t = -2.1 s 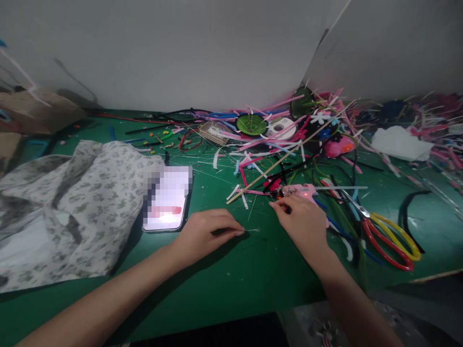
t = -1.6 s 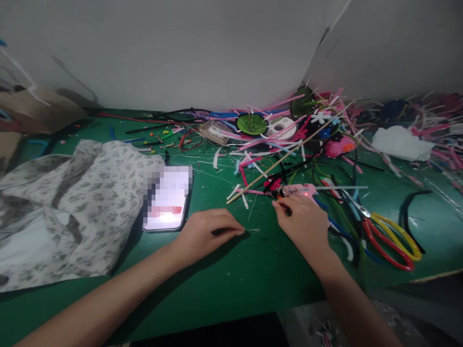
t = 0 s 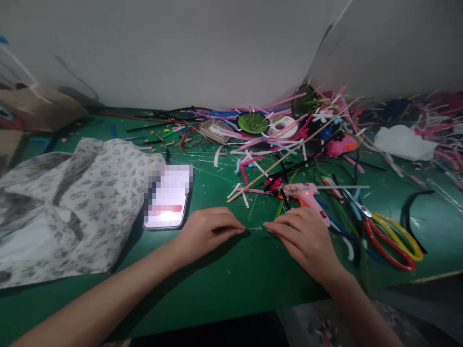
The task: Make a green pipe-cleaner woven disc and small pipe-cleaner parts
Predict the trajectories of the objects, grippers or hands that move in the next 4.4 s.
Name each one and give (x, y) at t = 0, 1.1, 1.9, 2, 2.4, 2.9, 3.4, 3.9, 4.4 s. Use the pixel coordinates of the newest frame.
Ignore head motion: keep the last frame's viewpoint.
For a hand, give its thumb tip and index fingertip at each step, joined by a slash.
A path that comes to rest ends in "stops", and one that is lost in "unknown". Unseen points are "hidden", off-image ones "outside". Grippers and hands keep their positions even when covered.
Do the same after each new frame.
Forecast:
right hand: (278, 228)/(265, 226) (290, 222)/(278, 220) (281, 225)/(270, 227) (280, 224)/(270, 227) (278, 222)/(268, 225) (276, 220)/(269, 225) (276, 219)/(270, 225) (274, 219)/(269, 224) (289, 219)/(272, 215)

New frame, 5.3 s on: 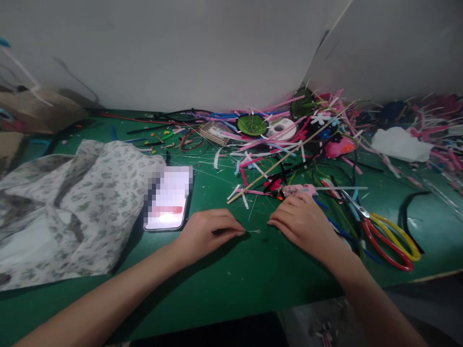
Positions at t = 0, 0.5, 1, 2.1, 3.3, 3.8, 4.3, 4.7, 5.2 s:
short white pipe-cleaner piece: (245, 200) (245, 200) (248, 197) (274, 186) stops
right hand: (273, 220)/(273, 223) (256, 204)/(253, 206) (262, 194)/(259, 198) (283, 207)/(278, 209) (284, 207)/(278, 207) (284, 207)/(278, 206) (279, 209)/(272, 210) (268, 212)/(258, 217) (263, 210)/(251, 214)

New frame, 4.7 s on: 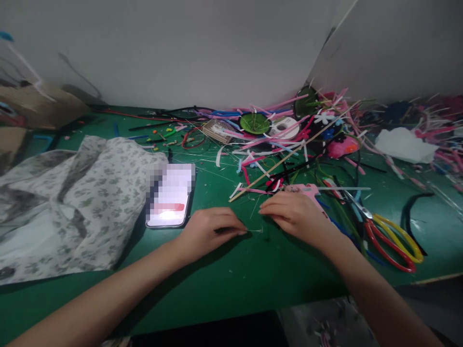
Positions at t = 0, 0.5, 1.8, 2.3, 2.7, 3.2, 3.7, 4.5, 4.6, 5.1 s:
right hand: (270, 211)/(260, 216) (265, 208)/(253, 212) (265, 212)/(250, 216) (265, 209)/(250, 205) (267, 206)/(250, 198) (277, 228)/(277, 230) (290, 259)/(285, 264) (290, 217)/(275, 208) (289, 217)/(275, 209) (278, 220)/(268, 215)

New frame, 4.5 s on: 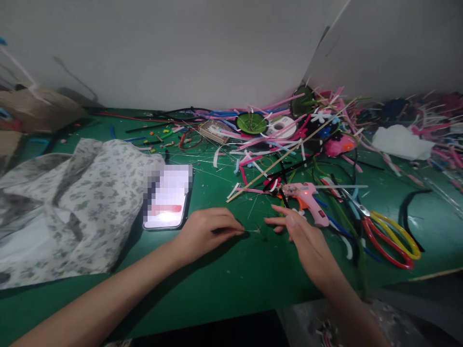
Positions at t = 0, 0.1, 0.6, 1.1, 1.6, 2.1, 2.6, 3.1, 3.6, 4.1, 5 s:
right hand: (287, 216)/(272, 208) (286, 217)/(272, 209) (275, 220)/(265, 215) (269, 219)/(261, 222) (269, 218)/(262, 219) (262, 239)/(254, 220) (257, 238)/(254, 224) (258, 238)/(253, 224) (258, 238)/(253, 224) (264, 235)/(259, 222) (256, 237)/(252, 226)

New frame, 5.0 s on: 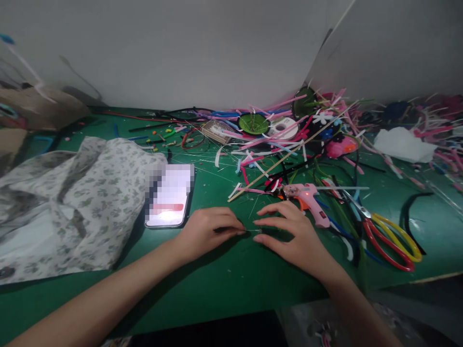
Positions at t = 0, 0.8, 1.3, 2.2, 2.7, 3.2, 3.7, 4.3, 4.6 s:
left hand: (241, 231)/(247, 232) (242, 232)/(247, 233) (242, 233)/(247, 232) (242, 232)/(247, 232) (242, 232)/(247, 233) (243, 232)/(248, 232) (242, 233)/(248, 232) (244, 235)/(247, 224) (219, 194)/(234, 187)
right hand: (257, 236)/(254, 225) (368, 251)/(372, 245) (329, 232)/(331, 211) (323, 229)/(326, 212) (326, 228)/(326, 216) (328, 234)/(329, 224) (273, 243)/(271, 237) (281, 243)/(278, 233) (292, 238)/(296, 222)

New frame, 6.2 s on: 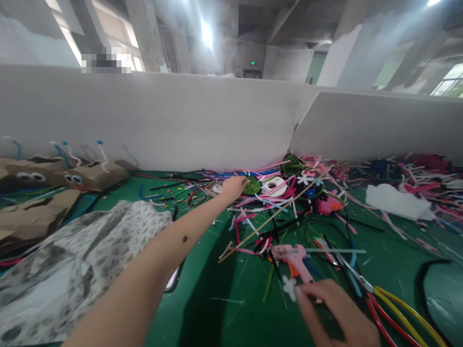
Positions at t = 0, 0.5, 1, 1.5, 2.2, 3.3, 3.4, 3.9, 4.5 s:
green woven pipe-cleaner disc: (251, 186) (252, 186) (246, 169) (216, 220) outside (216, 239) (216, 239) (208, 242) (207, 249)
pink hot glue gun: (295, 258) (295, 258) (295, 258) (295, 258) (295, 258) (295, 258) (295, 258) (295, 258) (317, 251)
left hand: (248, 185)/(246, 181) (251, 183)/(249, 179) (231, 172)/(226, 157) (214, 220)/(217, 205) (157, 341)/(172, 297) (203, 255)/(209, 246) (203, 255)/(210, 246) (198, 257)/(197, 253) (198, 260)/(206, 250)

